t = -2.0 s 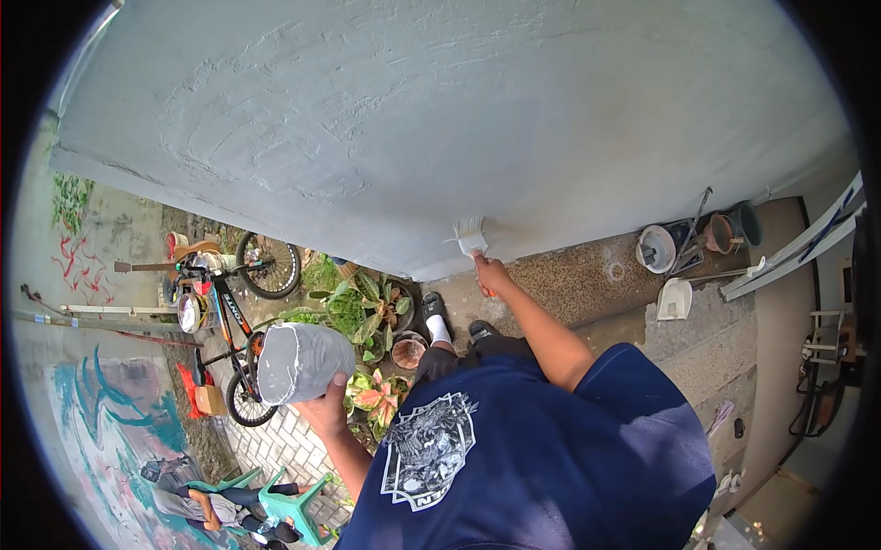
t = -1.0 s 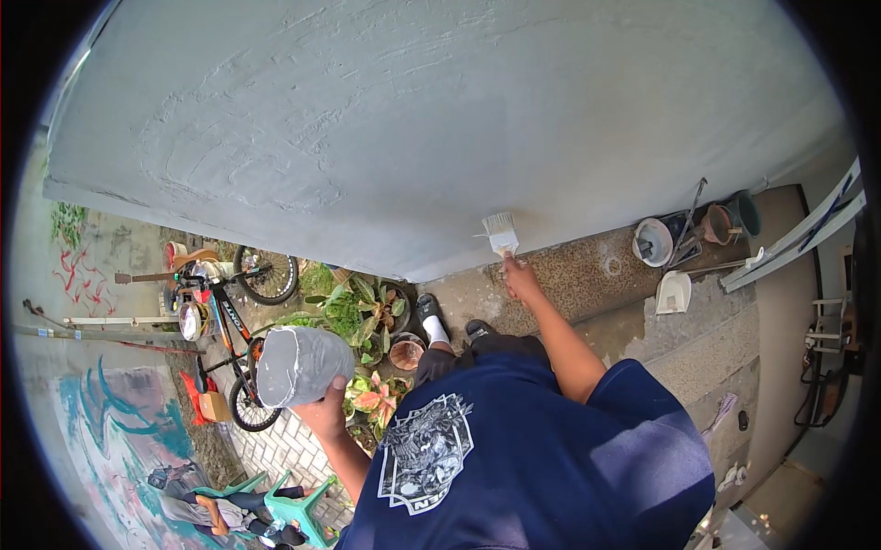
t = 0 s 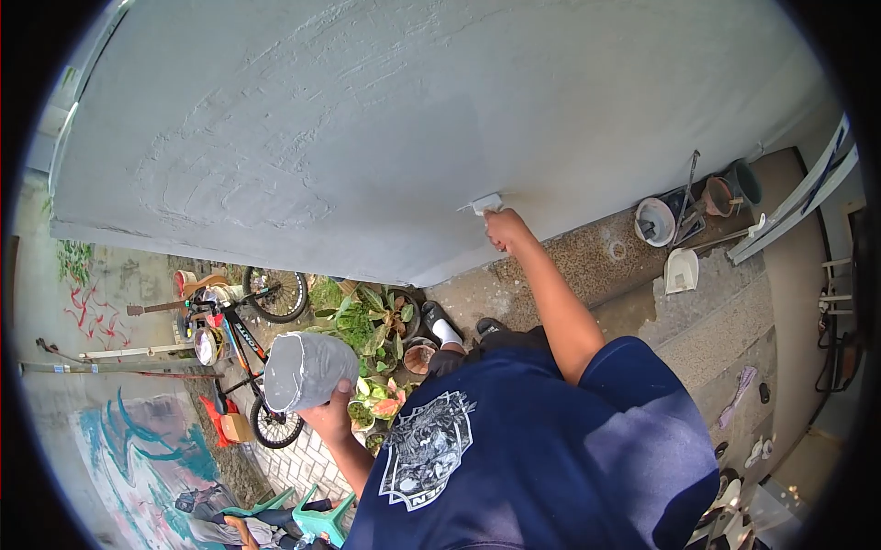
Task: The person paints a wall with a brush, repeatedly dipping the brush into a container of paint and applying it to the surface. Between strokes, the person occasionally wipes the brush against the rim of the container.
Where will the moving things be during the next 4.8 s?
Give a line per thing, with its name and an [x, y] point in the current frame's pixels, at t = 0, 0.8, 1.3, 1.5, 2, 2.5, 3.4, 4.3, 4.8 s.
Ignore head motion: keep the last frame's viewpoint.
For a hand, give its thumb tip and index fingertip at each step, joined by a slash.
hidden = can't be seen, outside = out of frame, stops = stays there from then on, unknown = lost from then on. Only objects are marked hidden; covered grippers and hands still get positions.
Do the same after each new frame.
paint-coated plastic container: [308, 371] [307, 373] [306, 346] [303, 354] [295, 357] [301, 354] [293, 369] [290, 379] [287, 367]
wooden-handled paintbrush: [489, 208] [510, 253] [464, 169] [478, 233] [487, 153] [490, 239] [501, 247] [463, 236] [488, 86]
left hand: [347, 382]/[300, 362] [341, 383]/[301, 361] [340, 355]/[290, 336] [338, 362]/[299, 342] [330, 367]/[287, 348] [339, 366]/[303, 341] [329, 379]/[288, 358] [327, 390]/[291, 369] [323, 375]/[286, 356]
right hand: [488, 212]/[488, 233] [504, 255]/[509, 265] [463, 193]/[461, 189] [477, 240]/[482, 239] [499, 171]/[495, 200] [489, 241]/[495, 248] [496, 250]/[504, 263] [469, 243]/[470, 251] [491, 108]/[480, 131]

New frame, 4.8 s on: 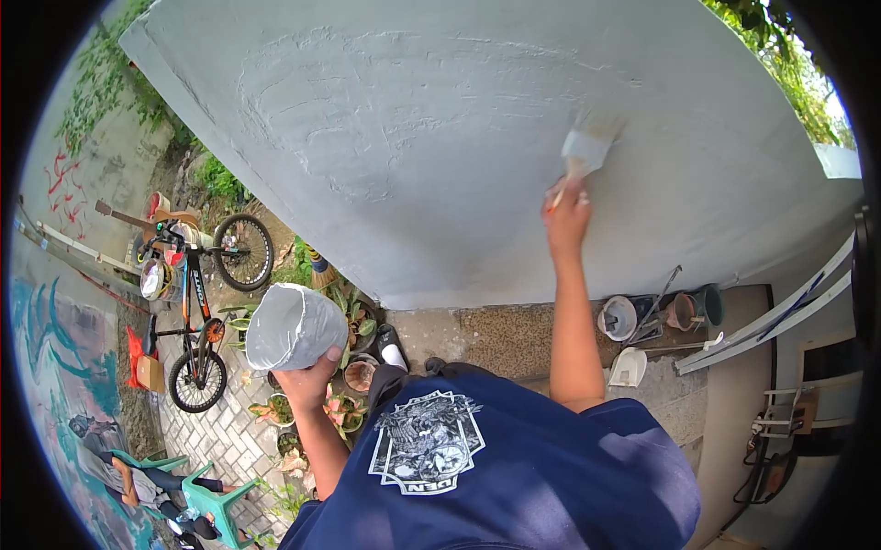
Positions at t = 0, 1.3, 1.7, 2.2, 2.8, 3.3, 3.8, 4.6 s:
paint-coated plastic container: [296, 327] [315, 323] [317, 320] [324, 321] [319, 345] [325, 345] [345, 329] [338, 320]
wooden-handled paintbrush: [580, 161] [507, 315] [559, 226] [590, 178] [534, 238] [533, 251] [615, 168] [591, 181]
left hand: [336, 348]/[296, 316] [355, 350]/[321, 311] [355, 346]/[317, 305] [362, 348]/[326, 309] [355, 371]/[319, 336] [362, 373]/[326, 333] [384, 362]/[349, 317] [380, 350]/[339, 309]
right hand: [574, 178]/[557, 191] [504, 313]/[510, 316] [583, 224]/[572, 236] [584, 200]/[563, 212] [529, 251]/[518, 264] [539, 250]/[535, 255] [614, 200]/[597, 216] [591, 210]/[570, 216]

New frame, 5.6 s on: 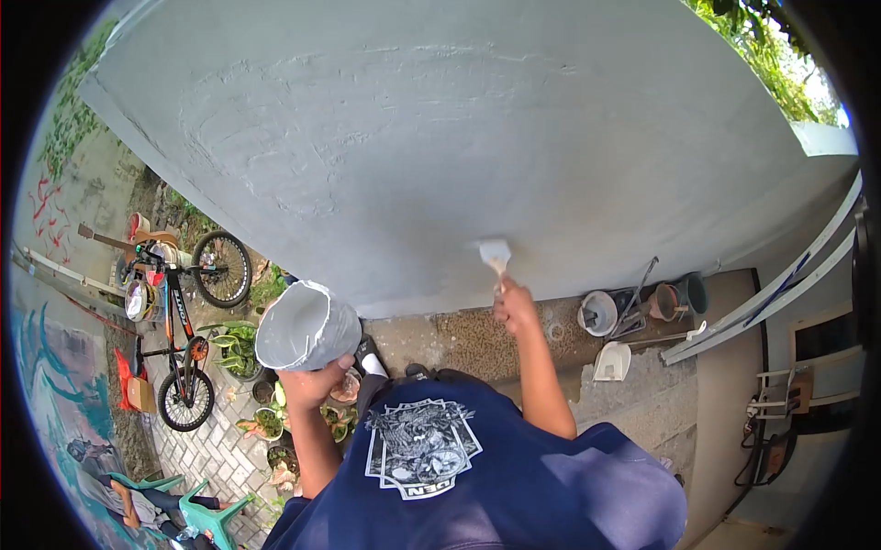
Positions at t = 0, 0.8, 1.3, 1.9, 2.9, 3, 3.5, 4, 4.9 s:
paint-coated plastic container: [307, 327] [279, 382] [339, 472] outside [628, 499] [633, 500] [615, 513] [604, 537] outside
wooden-handled paintbrush: [497, 260] [537, 199] [470, 319] outside outside outside outside outside outside
left hand: [347, 353]/[308, 307] [320, 402]/[276, 372] [393, 486]/[312, 456] outside [631, 505]/[626, 495] [636, 503]/[634, 496] [622, 516]/[614, 509] [616, 547]/[595, 525] outside
right hand: [504, 272]/[498, 286] [559, 230]/[535, 256] [489, 331]/[479, 338] outside [719, 547]/[720, 547] [720, 540]/[722, 540] outside outside outside

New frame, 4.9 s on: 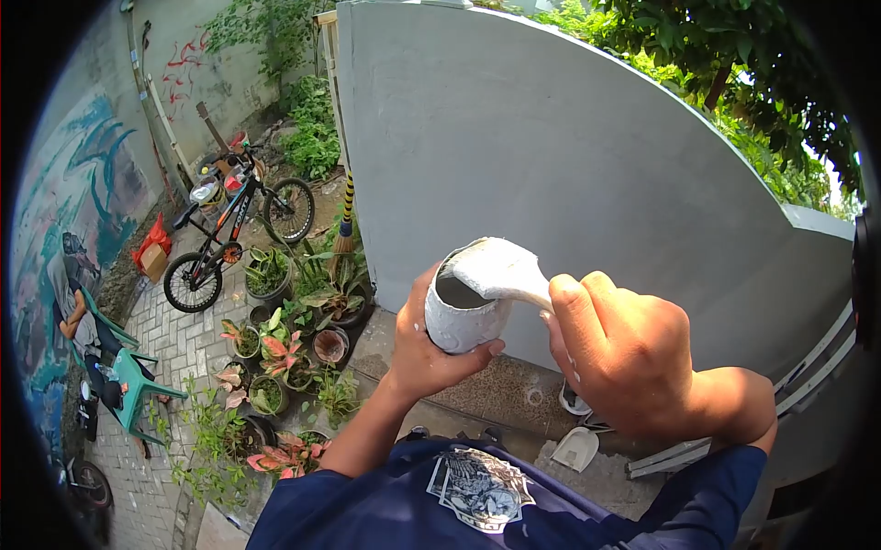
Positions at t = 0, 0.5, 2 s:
wooden-handled paintbrush: [516, 280] [508, 283] [551, 250]
right hand: [573, 324]/[569, 293] [562, 328]/[556, 293] [607, 248]/[616, 246]

